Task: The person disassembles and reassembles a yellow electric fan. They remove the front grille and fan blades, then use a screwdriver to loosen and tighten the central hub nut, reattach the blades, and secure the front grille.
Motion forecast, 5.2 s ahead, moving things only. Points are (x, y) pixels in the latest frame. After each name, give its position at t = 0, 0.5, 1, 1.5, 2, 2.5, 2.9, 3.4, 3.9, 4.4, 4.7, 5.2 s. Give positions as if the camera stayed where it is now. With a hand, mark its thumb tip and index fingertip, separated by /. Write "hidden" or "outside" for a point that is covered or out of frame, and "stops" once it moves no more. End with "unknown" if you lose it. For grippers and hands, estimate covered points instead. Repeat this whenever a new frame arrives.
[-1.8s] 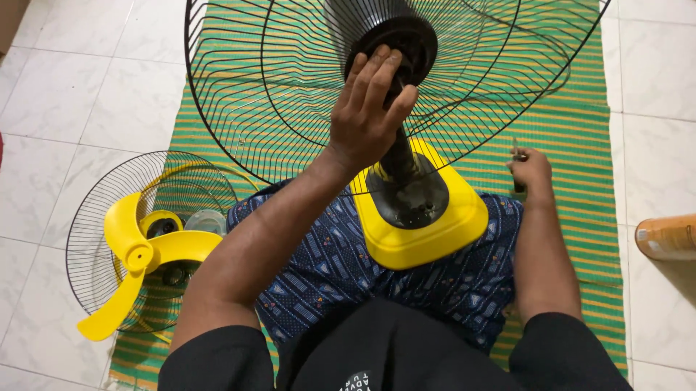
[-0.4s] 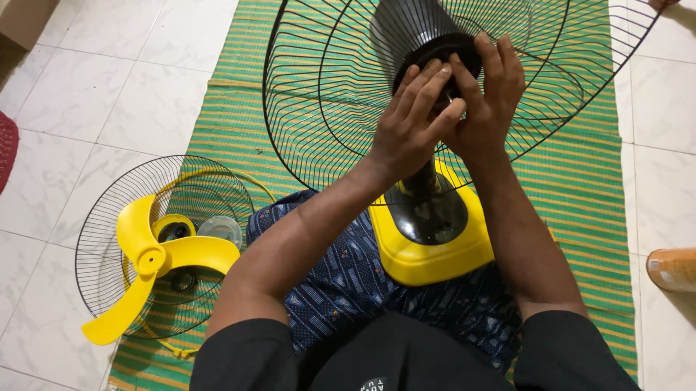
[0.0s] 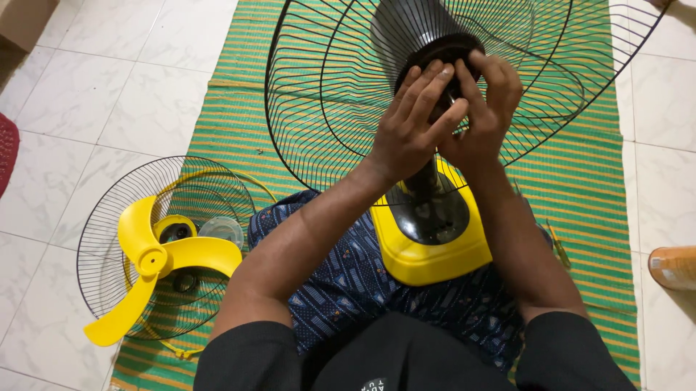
yellow and black fan with rear grille: (424, 114) (422, 112) (422, 120) (421, 118) (419, 114) (431, 110) (431, 111) (423, 114) (409, 116) (411, 116) (412, 111) (417, 113)
left hand: (451, 115)/(461, 99) (449, 113)/(461, 96) (433, 98)/(453, 63) (434, 97)/(449, 61) (437, 94)/(448, 65) (438, 90)/(433, 44) (435, 92)/(442, 43) (440, 92)/(442, 48) (428, 88)/(443, 52) (431, 109)/(441, 78) (428, 88)/(433, 50) (422, 90)/(436, 52)
right hand: (439, 101)/(460, 63) (434, 81)/(455, 70) (437, 78)/(456, 80) (443, 87)/(451, 70) (450, 101)/(465, 111) (446, 94)/(461, 119) (443, 96)/(460, 119) (438, 100)/(458, 119) (444, 95)/(458, 116) stops

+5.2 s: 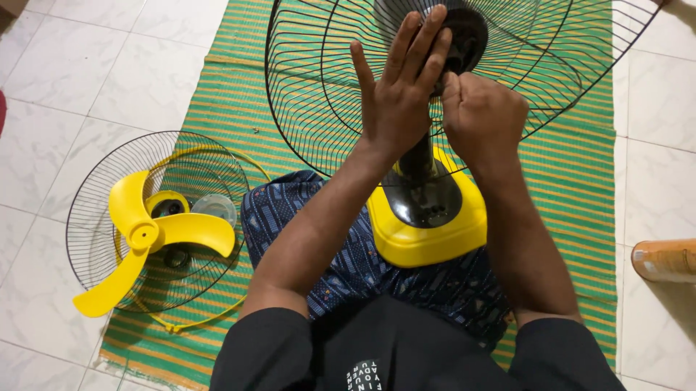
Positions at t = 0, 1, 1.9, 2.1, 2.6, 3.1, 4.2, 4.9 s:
yellow and black fan with rear grille: (420, 92) (420, 97) (427, 99) (429, 99) (433, 98) (450, 119) (451, 113) (439, 98)
black-handled screwdriver: hidden hidden (521, 201) (521, 201) (521, 201) (521, 201) (565, 114) (520, 87)
left hand: (427, 69)/(444, 29) (443, 101)/(467, 64) (453, 100)/(462, 83) (454, 99)/(464, 84) (452, 96)/(466, 83) (441, 91)/(457, 81) (456, 103)/(472, 91) (455, 103)/(465, 96)
right hand: (448, 74)/(458, 99) (443, 81)/(455, 94) (437, 101)/(467, 64) (439, 86)/(461, 57) (433, 93)/(463, 60) (556, 172)/(566, 181) (528, 136)/(566, 121) (486, 109)/(519, 105)

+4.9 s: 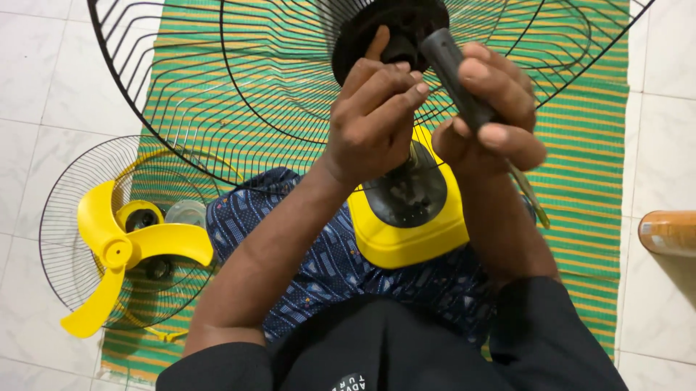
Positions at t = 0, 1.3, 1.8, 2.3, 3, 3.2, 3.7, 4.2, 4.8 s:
yellow and black fan with rear grille: (394, 92) (414, 111) (434, 112) (431, 109) (422, 111) (417, 117) (399, 120) (386, 121) (389, 111)
black-handled screwdriver: (476, 111) (453, 125) (467, 145) (429, 135) (550, 108) (502, 132) (524, 131) (551, 129) (551, 129)
left hand: (416, 95)/(426, 88) (395, 101)/(423, 75) (397, 102)/(428, 86) (396, 100)/(427, 85) (404, 98)/(425, 90) (401, 107)/(424, 93) (402, 119)/(422, 100) (402, 124)/(419, 106) (424, 129)/(417, 115)
right hand: (447, 116)/(489, 110) (443, 137)/(461, 128) (462, 151)/(483, 154) (416, 128)/(432, 129) (557, 95)/(561, 90) (496, 123)/(505, 120) (491, 134)/(507, 116) (391, 100)/(417, 53) (393, 57)/(398, 37)

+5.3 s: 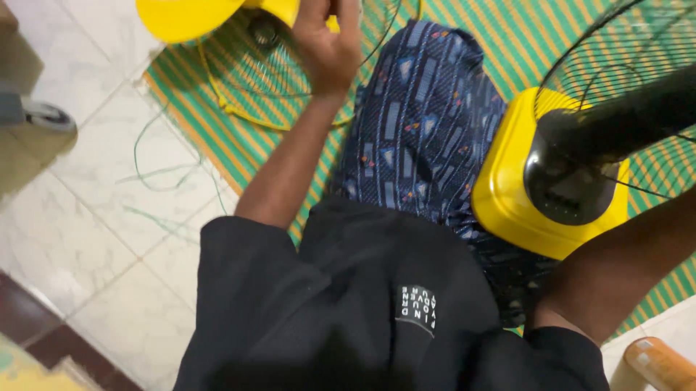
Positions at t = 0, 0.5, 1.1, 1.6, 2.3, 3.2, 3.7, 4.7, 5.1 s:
yellow and black fan with rear grille: outside (686, 74) outside outside outside outside outside outside outside
black plastic locking ring nut: (264, 30) (244, 40) outside outside outside outside outside outside outside
left hand: outside/(346, 3) (273, 44)/(263, 33) outside outside outside outside outside outside outside

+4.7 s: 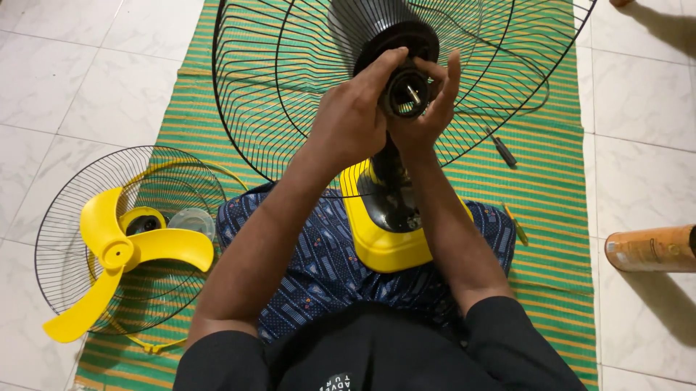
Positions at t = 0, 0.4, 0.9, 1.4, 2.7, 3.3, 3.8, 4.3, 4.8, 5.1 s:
black plastic locking ring nut: (408, 93) (400, 88) (399, 90) (405, 83) (441, 95) (469, 100) (480, 81) (445, 96) (410, 72) (403, 72)
left hand: (377, 102)/(402, 44) (382, 108)/(404, 48) (387, 111)/(406, 52) (384, 99)/(406, 51) (372, 94)/(396, 36) (369, 95)/(394, 36) (372, 98)/(396, 39) (371, 97)/(395, 39) (385, 95)/(396, 41) (384, 86)/(393, 39)
right hand: (376, 83)/(457, 53) (378, 79)/(431, 39) (380, 103)/(437, 45) (398, 105)/(421, 65) (461, 112)/(439, 73) (478, 123)/(496, 63) (507, 98)/(489, 63) (416, 116)/(471, 70) (387, 89)/(408, 72) (391, 97)/(402, 78)

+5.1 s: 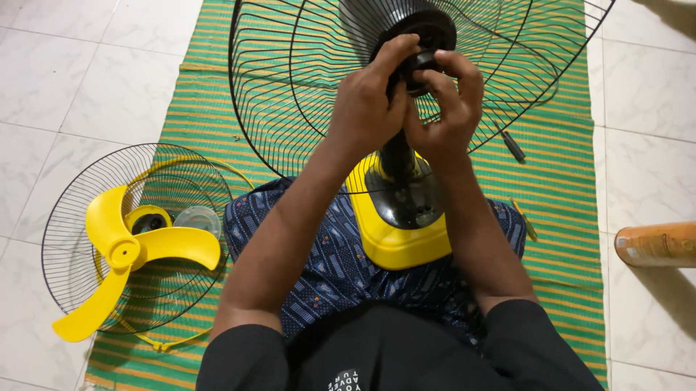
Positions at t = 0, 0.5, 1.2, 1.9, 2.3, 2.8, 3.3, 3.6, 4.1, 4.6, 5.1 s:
left hand: (402, 84)/(414, 35) (400, 84)/(420, 47) (416, 87)/(434, 49) (419, 85)/(428, 43) (421, 82)/(428, 44) (421, 82)/(430, 42) (424, 82)/(430, 40) (420, 89)/(440, 46) outside (330, 121)/(334, 105) (174, 56)/(158, 28)
right hand: (408, 95)/(421, 76) (417, 87)/(426, 76) (422, 88)/(429, 82) (425, 88)/(432, 77) (425, 87)/(430, 77) (425, 87)/(430, 76) (424, 88)/(429, 77) (424, 88)/(431, 78) (421, 87)/(425, 77) (417, 91)/(422, 81) (414, 97)/(417, 86)

